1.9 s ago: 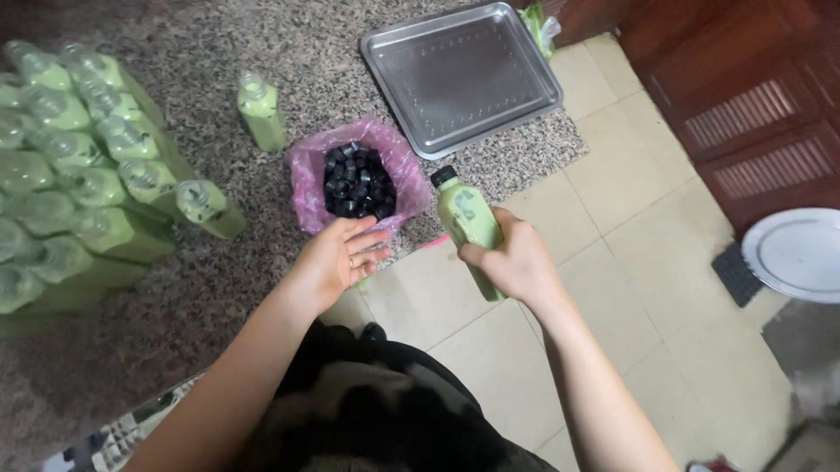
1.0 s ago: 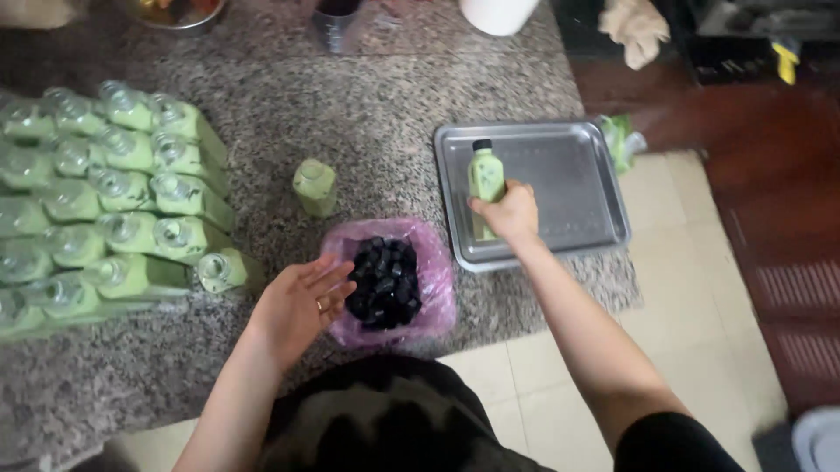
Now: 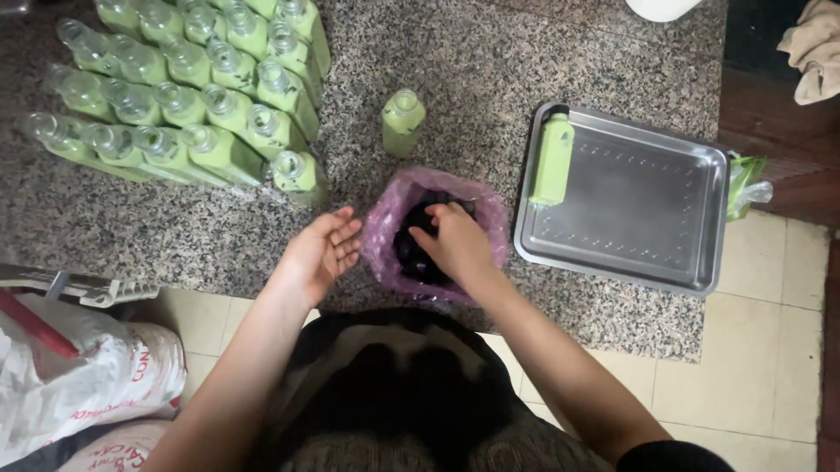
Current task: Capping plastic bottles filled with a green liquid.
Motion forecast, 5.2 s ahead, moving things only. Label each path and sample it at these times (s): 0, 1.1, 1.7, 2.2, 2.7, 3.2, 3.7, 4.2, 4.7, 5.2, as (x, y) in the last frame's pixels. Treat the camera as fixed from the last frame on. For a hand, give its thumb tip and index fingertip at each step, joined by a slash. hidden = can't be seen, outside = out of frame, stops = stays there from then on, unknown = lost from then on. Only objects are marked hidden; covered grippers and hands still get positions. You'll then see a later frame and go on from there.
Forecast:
plastic bottle of green liquid: (299, 178) (306, 182) (309, 189) (309, 193) (305, 191) (303, 193) (314, 196) (316, 198) (323, 194) (330, 197)
black bottle cap: hidden (329, 182) (291, 171) (286, 178) (295, 181) (302, 185) stops
left hand: (343, 220)/(350, 210) (327, 198)/(287, 158) (326, 206)/(299, 159) (331, 211)/(307, 160) (333, 209)/(304, 162) (338, 211)/(309, 165) (347, 219)/(316, 180) (343, 218)/(314, 176) (350, 227)/(325, 180) (353, 227)/(330, 178)
right hand: (415, 234)/(428, 215) (318, 202)/(320, 165) (301, 190)/(278, 169) (293, 185)/(283, 184) (295, 197)/(299, 164) (292, 194)/(314, 172) (296, 208)/(298, 171) (293, 191)/(313, 171) (305, 200)/(325, 180) (312, 223)/(321, 182)

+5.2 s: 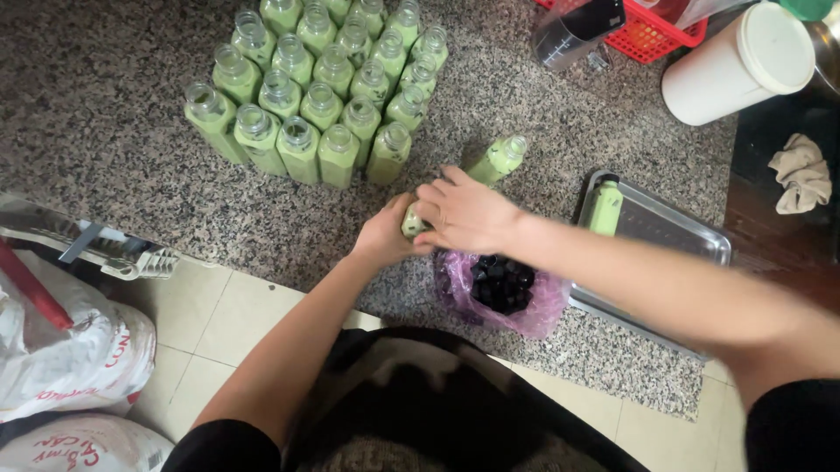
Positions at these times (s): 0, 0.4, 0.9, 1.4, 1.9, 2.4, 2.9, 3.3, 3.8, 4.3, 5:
plastic bottle of green liquid: (413, 223) (413, 221) (414, 215) (407, 205) (409, 203) (406, 205) (408, 207) stops
black bottle cap: (425, 215) (428, 216) (516, 219) hidden hidden hidden hidden hidden hidden hidden hidden
black bottle cap: hidden hidden hidden hidden (506, 257) (513, 243) (444, 191) (427, 197) (421, 205) stops
left hand: (431, 255)/(415, 206) (436, 251)/(416, 207) (429, 242)/(411, 196) (427, 229)/(405, 188) (435, 229)/(409, 173) (430, 225)/(411, 184) (430, 229)/(411, 187) stops
right hand: (418, 247)/(434, 210) (428, 228)/(426, 206) (502, 228)/(502, 209) (503, 274)/(508, 265) (511, 259)/(514, 255) (516, 244)/(513, 215) (430, 205)/(439, 179) (415, 214)/(416, 185) (419, 220)/(411, 195) (426, 219)/(413, 196) (425, 213)/(403, 197)

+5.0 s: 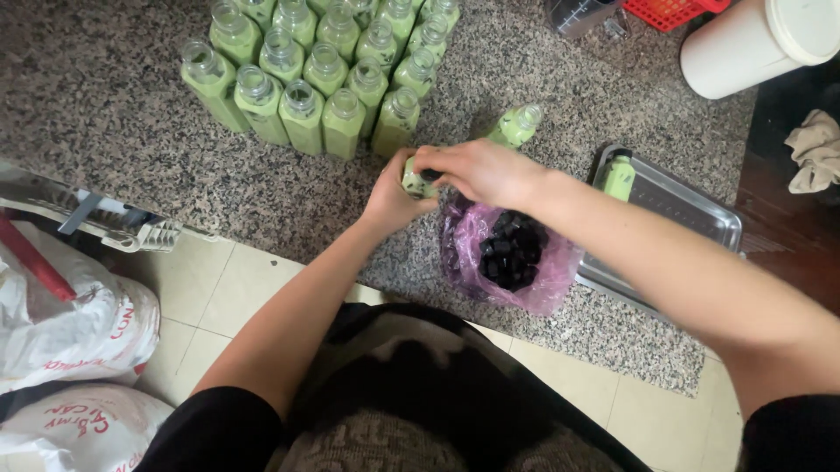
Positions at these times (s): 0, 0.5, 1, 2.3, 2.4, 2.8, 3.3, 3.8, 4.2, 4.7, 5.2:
plastic bottle of green liquid: (417, 181) (416, 178) (415, 174) (443, 194) (461, 211) (509, 194) (517, 160) (520, 148) (524, 142) (555, 207) (607, 216)
black bottle cap: (430, 173) (429, 169) (426, 165) (463, 163) (493, 164) (599, 174) (596, 140) (593, 111) (592, 91) (636, 134) (671, 167)
left hand: (437, 203)/(424, 158) (440, 202)/(423, 158) (438, 198)/(426, 155) (470, 222)/(455, 163) (452, 170)/(474, 155) (484, 159)/(492, 189) (462, 137)/(473, 141) (456, 129)/(475, 126) (476, 128)/(481, 148) (515, 192)/(529, 220) (573, 206)/(569, 223)
right hand: (438, 179)/(415, 161) (428, 185)/(416, 156) (424, 180)/(415, 152) (444, 170)/(467, 150) (472, 166)/(494, 153) (570, 176)/(599, 153) (596, 100)/(627, 134) (613, 97)/(602, 156) (675, 14)/(617, 118) (645, 98)/(634, 113) (611, 221)/(636, 208)

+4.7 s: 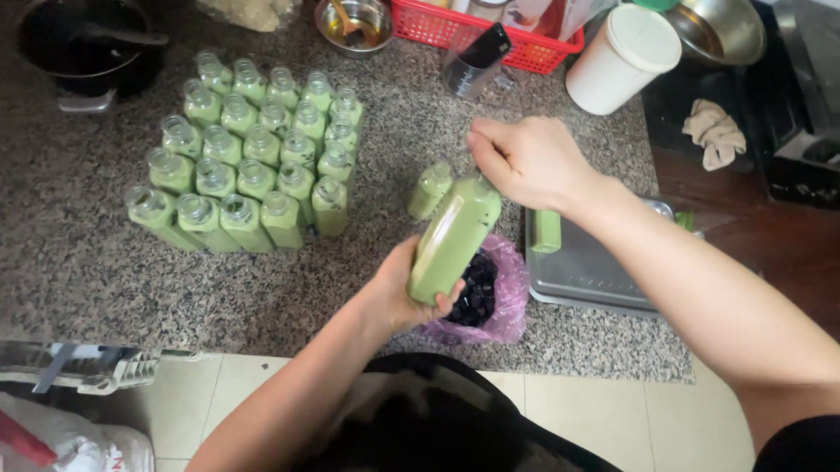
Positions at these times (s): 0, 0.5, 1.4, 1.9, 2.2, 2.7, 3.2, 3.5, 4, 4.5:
plastic bottle of green liquid: (455, 240) (517, 234) (578, 222) (573, 221) (566, 221) (574, 219) stops
black bottle cap: (504, 165) (550, 181) (580, 187) (575, 186) stops
left hand: (426, 238)/(445, 257) (483, 235)/(490, 249) (452, 233)/(453, 229) (465, 241)/(463, 235) (466, 246)/(465, 241) (455, 243)/(454, 237) (430, 256)/(431, 251) (412, 264)/(417, 259) (401, 274)/(405, 270) (392, 277)/(396, 271)
right hand: (475, 142)/(478, 153) (506, 238)/(534, 221) (569, 215)/(587, 213) (570, 204)/(584, 210) (576, 209)/(577, 208) (578, 197)/(577, 194) (502, 274)/(492, 265) (487, 283)/(483, 263) (460, 270)/(467, 259) (457, 282)/(457, 265)

